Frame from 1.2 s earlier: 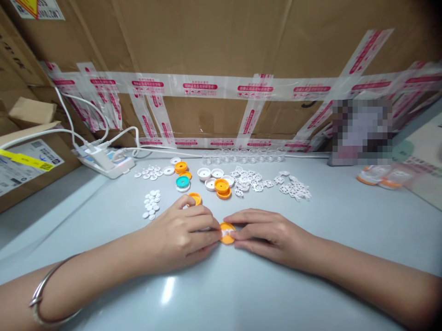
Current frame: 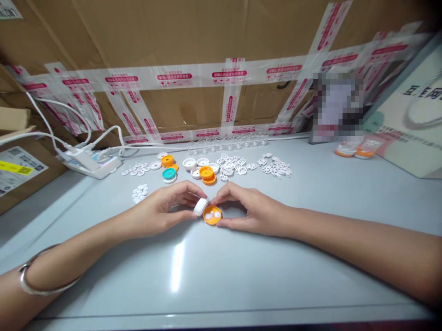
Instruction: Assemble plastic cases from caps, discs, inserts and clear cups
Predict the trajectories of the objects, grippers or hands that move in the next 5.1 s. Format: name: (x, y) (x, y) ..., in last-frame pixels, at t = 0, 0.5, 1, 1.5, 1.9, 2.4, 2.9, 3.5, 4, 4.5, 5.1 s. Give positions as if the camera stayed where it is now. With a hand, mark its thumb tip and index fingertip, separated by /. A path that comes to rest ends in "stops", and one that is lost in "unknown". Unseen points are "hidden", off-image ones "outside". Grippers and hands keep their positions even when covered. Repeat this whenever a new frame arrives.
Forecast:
orange cap with small white discs: (213, 216) (214, 217) (215, 218) (215, 219) (217, 220) hidden hidden hidden (213, 198) (213, 198) (211, 202)
white round cap ring: (201, 207) (205, 209) (209, 213) (207, 212) (210, 216) (211, 217) (210, 215) (207, 217) (205, 195) (206, 199) (205, 204)
left hand: (198, 214)/(207, 201) (201, 217)/(213, 204) (203, 217)/(218, 210) (200, 218)/(216, 205) (202, 223)/(220, 211) (208, 224)/(222, 215) (211, 224)/(220, 216) (206, 224)/(220, 215) (206, 206)/(213, 186) (205, 210)/(208, 191) (203, 213)/(208, 198)
right hand: (220, 226)/(216, 207) (222, 226)/(219, 208) (221, 227)/(220, 207) (221, 227)/(221, 206) (220, 229)/(221, 208) (219, 229)/(217, 207) (219, 226)/(217, 205) (216, 221)/(216, 211) (216, 193)/(204, 196) (215, 191)/(204, 197) (213, 196)/(202, 204)

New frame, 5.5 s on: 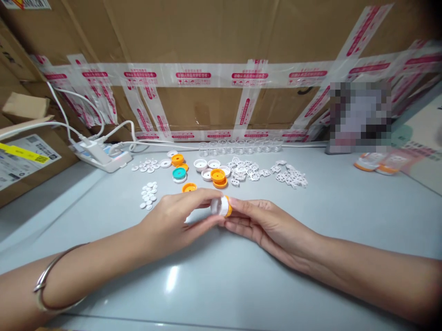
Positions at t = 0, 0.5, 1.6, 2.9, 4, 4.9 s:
left hand: (218, 218)/(224, 197) (216, 217)/(228, 200) (218, 216)/(220, 197) (221, 216)/(223, 201) (226, 210)/(222, 202) (223, 217)/(218, 209)
right hand: (230, 199)/(217, 204) (232, 195)/(221, 205) (231, 199)/(217, 203) (233, 198)/(219, 203) (233, 208)/(223, 204) (226, 211)/(219, 207)

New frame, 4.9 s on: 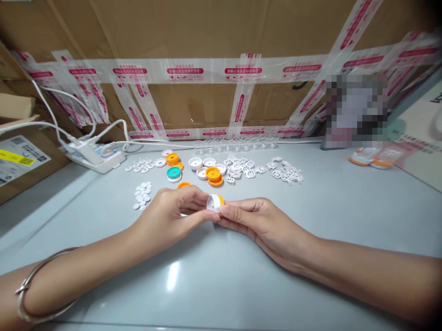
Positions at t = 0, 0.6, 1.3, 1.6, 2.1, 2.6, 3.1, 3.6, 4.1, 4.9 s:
white round cap ring: (214, 204) (201, 208) (198, 217) (193, 218) stops
white perforated insert: hidden hidden (276, 173) (242, 169) (202, 193) (196, 179) (203, 192) (206, 197) (205, 194) (204, 200)
white perforated insert: hidden hidden hidden hidden hidden (247, 169) (214, 193) (213, 197) (210, 193) (209, 198)
left hand: (216, 217)/(212, 208) (201, 216)/(209, 206) (206, 223)/(210, 194) (201, 209)/(209, 188) (200, 201)/(202, 199) (192, 187)/(192, 184) (201, 197)/(205, 193) (204, 203)/(208, 200) (206, 200)/(208, 199) (202, 207)/(206, 197)
right hand: (219, 210)/(211, 206) (224, 206)/(224, 212) (272, 165)/(274, 164) (242, 166)/(239, 169) (218, 181)/(216, 176) (248, 174)/(249, 179) (217, 192)/(225, 200) (215, 197)/(220, 206) (206, 196)/(213, 199) (208, 203)/(206, 200)

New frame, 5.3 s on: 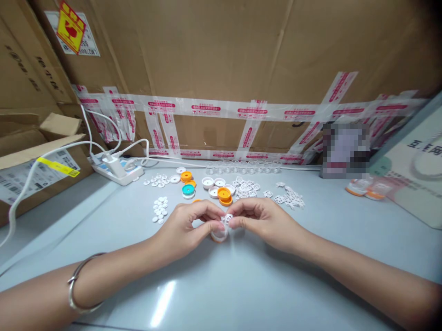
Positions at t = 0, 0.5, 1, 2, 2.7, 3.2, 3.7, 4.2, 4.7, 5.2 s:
white perforated insert: (224, 220) (225, 223) (221, 225) (223, 223) (216, 205) (218, 206) (220, 211) (219, 210) (222, 217) (222, 219)
white perforated insert: hidden hidden hidden hidden (252, 188) (248, 285) (246, 265) (241, 233) (237, 213) (226, 219)
left hand: (222, 225)/(227, 221) (223, 227)/(228, 227) (223, 230)/(231, 225) (215, 225)/(226, 222) (214, 206)/(215, 209) (215, 205)/(218, 203) (215, 210)/(220, 206) (216, 209)/(213, 213) (220, 213)/(217, 220) (223, 217)/(221, 222)
right hand: (227, 223)/(225, 222) (228, 227)/(226, 228) (223, 227)/(228, 228) (228, 214)/(224, 223) (254, 191)/(255, 194) (244, 224)/(243, 214) (259, 273)/(241, 277) (247, 238)/(239, 243) (242, 222)/(242, 214) (230, 225)/(228, 222)

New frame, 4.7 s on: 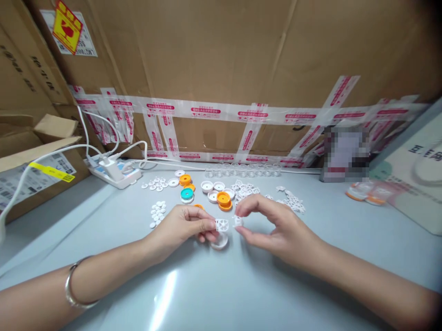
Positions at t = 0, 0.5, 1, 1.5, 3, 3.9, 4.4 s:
white perforated insert: (222, 225) (222, 228) (225, 227) (225, 224) (224, 227) (219, 234) (219, 228)
white perforated insert: (238, 222) (227, 228) (229, 228) (228, 224) (226, 226) (221, 234) (221, 228)
left hand: (220, 221)/(217, 228) (223, 225)/(220, 230) (226, 227)/(223, 231) (223, 224)/(218, 226) (223, 253)/(220, 228) (223, 249)/(222, 235) (223, 246)/(223, 229)
right hand: (243, 231)/(242, 223) (230, 235)/(229, 232) (230, 235)/(225, 231) (223, 232)/(223, 222) (230, 226)/(220, 223) (224, 237)/(219, 240) (271, 167)/(269, 160)

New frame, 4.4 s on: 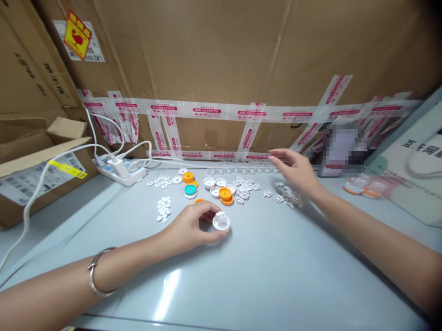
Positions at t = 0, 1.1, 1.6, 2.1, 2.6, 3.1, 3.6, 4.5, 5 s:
orange cap with small white discs: hidden (226, 220) (225, 219) (221, 220) (217, 220) (213, 221) (313, 168) (341, 190) (343, 190)
white round cap ring: (221, 223) (223, 213) (221, 212) (220, 215) (220, 215) (216, 218) (315, 164) (332, 178) (345, 187)
white perforated insert: (221, 218) (226, 204) (225, 200) (224, 203) (224, 205) (223, 212) (320, 158) (337, 172) (349, 183)
white perforated insert: (223, 219) (228, 204) (227, 200) (226, 204) (226, 205) (224, 212) (321, 158) (338, 172) (350, 183)
clear plastic cup: hidden (230, 192) (227, 199) (226, 202) (225, 203) (224, 211) (321, 157) (347, 180) (350, 182)
left hand: (225, 234)/(224, 220) (224, 217)/(231, 206) (223, 216)/(231, 207) (226, 219)/(228, 208) (229, 221)/(221, 210) (228, 226)/(218, 214) (223, 227)/(219, 210) (218, 222)/(221, 214) (177, 168)/(183, 168)
right hand: (268, 163)/(267, 156) (235, 194)/(231, 180) (228, 206)/(226, 192) (226, 211)/(227, 199) (228, 211)/(226, 199) (223, 222)/(229, 209) (307, 163)/(315, 152) (335, 185)/(344, 176) (282, 177)/(289, 183)

